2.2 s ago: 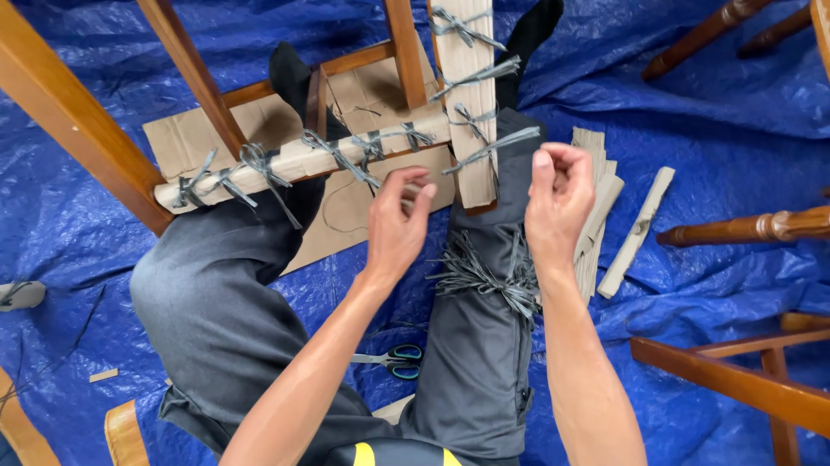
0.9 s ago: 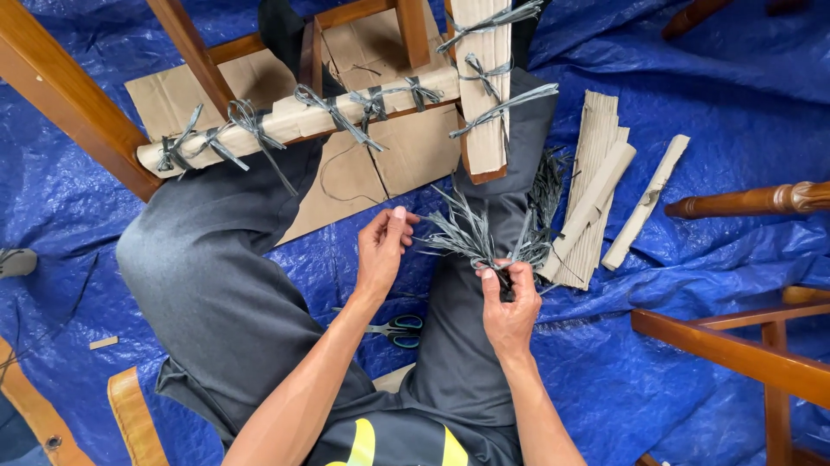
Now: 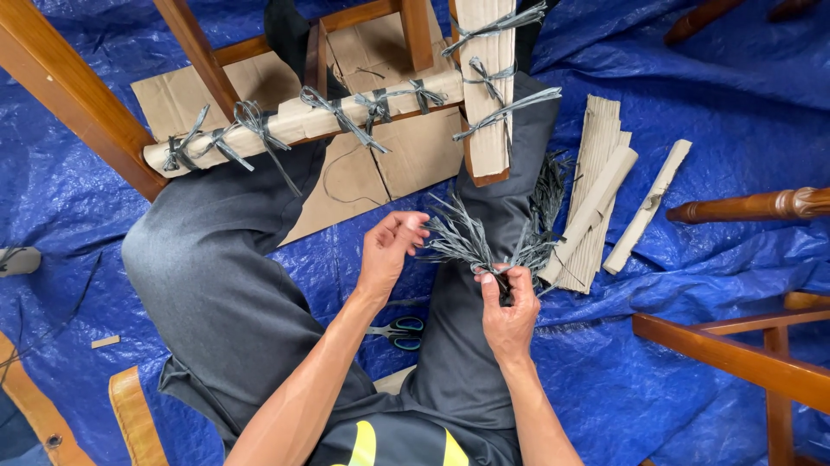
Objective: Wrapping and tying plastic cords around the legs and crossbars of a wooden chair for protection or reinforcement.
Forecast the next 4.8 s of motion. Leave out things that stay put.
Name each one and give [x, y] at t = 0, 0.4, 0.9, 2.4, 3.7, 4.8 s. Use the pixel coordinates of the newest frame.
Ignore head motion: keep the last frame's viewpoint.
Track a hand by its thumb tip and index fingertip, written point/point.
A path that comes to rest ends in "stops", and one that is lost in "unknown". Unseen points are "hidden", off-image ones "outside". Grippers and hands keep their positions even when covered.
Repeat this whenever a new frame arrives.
bundle of grey plastic cords: [497, 259] [501, 262] [500, 289] stops
grey plastic cord strand: hidden [427, 226] [369, 202] [463, 125] [452, 157] [361, 313]
left hand: [409, 216]/[426, 219] [411, 215]/[413, 216] [355, 201]/[354, 207] [458, 129]/[461, 125] [442, 178]/[440, 178] [405, 292]/[404, 291]
right hand: [487, 274]/[494, 272] [497, 275]/[503, 271] [511, 304]/[523, 287] [518, 123]/[514, 120] [503, 171]/[507, 156] [466, 267]/[463, 259]

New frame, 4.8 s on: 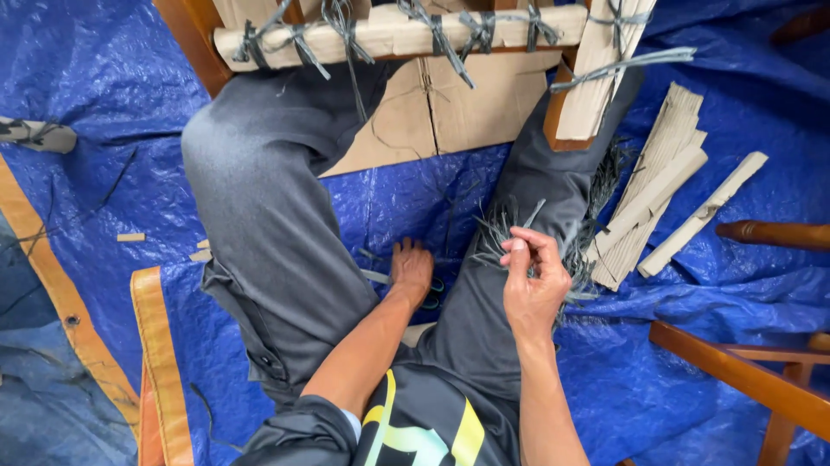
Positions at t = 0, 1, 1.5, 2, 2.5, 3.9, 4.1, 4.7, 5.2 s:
bundle of grey plastic cords: [538, 259] [538, 259] [538, 259] [538, 259] [538, 259] [538, 259] [538, 259] [525, 261] [512, 241]
grey plastic cord strand: [376, 274] [108, 203] [221, 248] outside hidden hidden hidden hidden hidden
dark plastic cord scrap: hidden [99, 192] [238, 271] outside hidden hidden hidden hidden hidden
left hand: [424, 262]/[422, 260] [130, 238]/[149, 229] [226, 254]/[235, 248] outside outside [455, 228]/[461, 221] [473, 236]/[478, 230] [482, 257]/[501, 234] [460, 197]/[467, 190]
right hand: [518, 241]/[515, 233] [451, 251]/[447, 243] [406, 243]/[402, 235] [415, 227]/[412, 219] [440, 220]/[438, 213] [520, 271]/[541, 245] [534, 275]/[559, 256] [516, 281]/[527, 261] [509, 265]/[523, 258]

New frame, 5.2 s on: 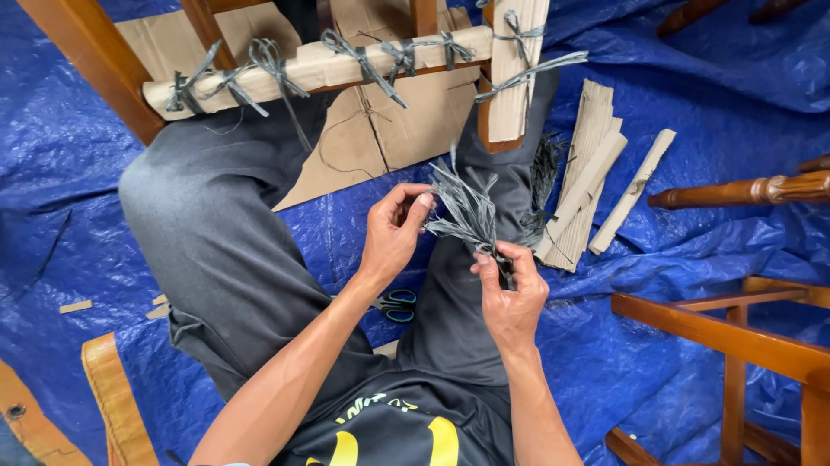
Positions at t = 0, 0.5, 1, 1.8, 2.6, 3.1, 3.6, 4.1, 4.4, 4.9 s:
bundle of grey plastic cords: [482, 233] [480, 233] [533, 260] [526, 283] stops
grey plastic cord strand: hidden hidden [408, 197] [435, 226] [531, 105] [530, 118] [528, 175] [499, 168] [506, 169] [504, 159]
left hand: [428, 199]/[434, 192] [417, 192]/[425, 183] [316, 148]/[325, 149] [417, 212]/[416, 209] [471, 101]/[472, 76] [473, 113]/[468, 114] [477, 144]/[469, 148] [497, 193]/[489, 191] [509, 204]/[502, 199] [501, 151]/[504, 146]
right hand: [484, 255]/[495, 246] [482, 257]/[490, 248] [539, 279]/[548, 272] [452, 259]/[430, 252] [545, 89]/[540, 90] [549, 122]/[535, 116] [544, 148]/[531, 134] [521, 153]/[520, 136] [513, 158]/[514, 146] [506, 174]/[505, 163]

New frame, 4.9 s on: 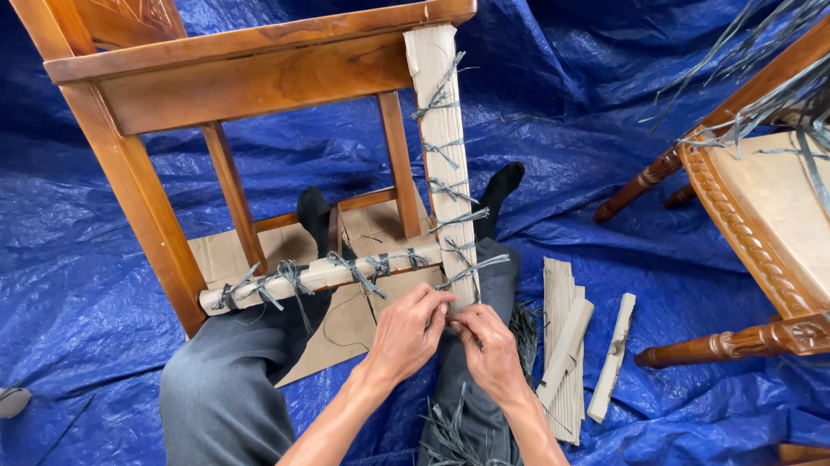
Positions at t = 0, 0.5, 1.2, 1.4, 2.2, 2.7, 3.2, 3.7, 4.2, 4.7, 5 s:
grey plastic cord strand: [453, 315] [458, 326] [461, 292] [462, 290] [449, 281] [466, 277] [475, 272] [469, 275] [465, 282] stops
left hand: [445, 310]/[448, 305] [452, 308]/[450, 323] [413, 277]/[424, 281] [415, 274]/[425, 280] [443, 285]/[443, 285] [457, 280]/[458, 266] [452, 281]/[457, 268] [458, 281]/[458, 271] [457, 276]/[456, 268] [460, 286]/[455, 279] [458, 285]/[454, 278]
right hand: [459, 325]/[456, 316] [464, 322]/[462, 313] [496, 290]/[490, 296] [488, 290]/[484, 286] [459, 274]/[464, 272] [466, 279]/[465, 274] [470, 270]/[469, 269] [469, 269]/[474, 267] [465, 283]/[467, 277] stops

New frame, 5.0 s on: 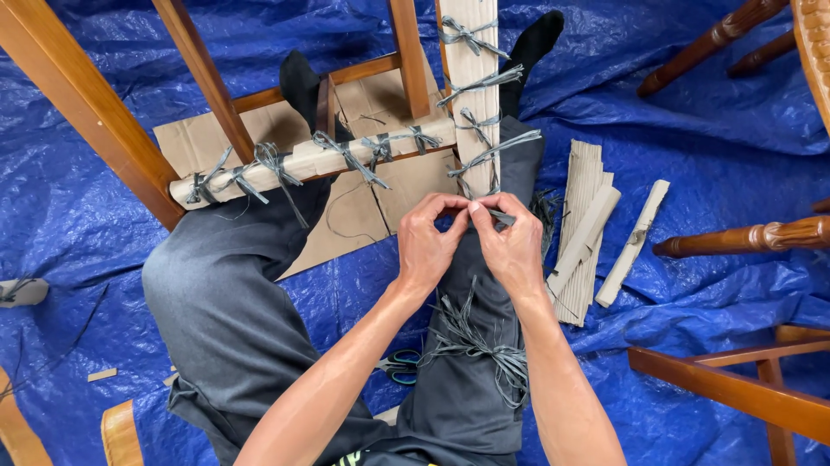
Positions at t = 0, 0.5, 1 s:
left hand: [466, 209]/[462, 200] [453, 207]/[449, 201] [402, 290]/[400, 281]
right hand: [474, 204]/[476, 203] [501, 191]/[502, 196] [396, 310]/[400, 309]

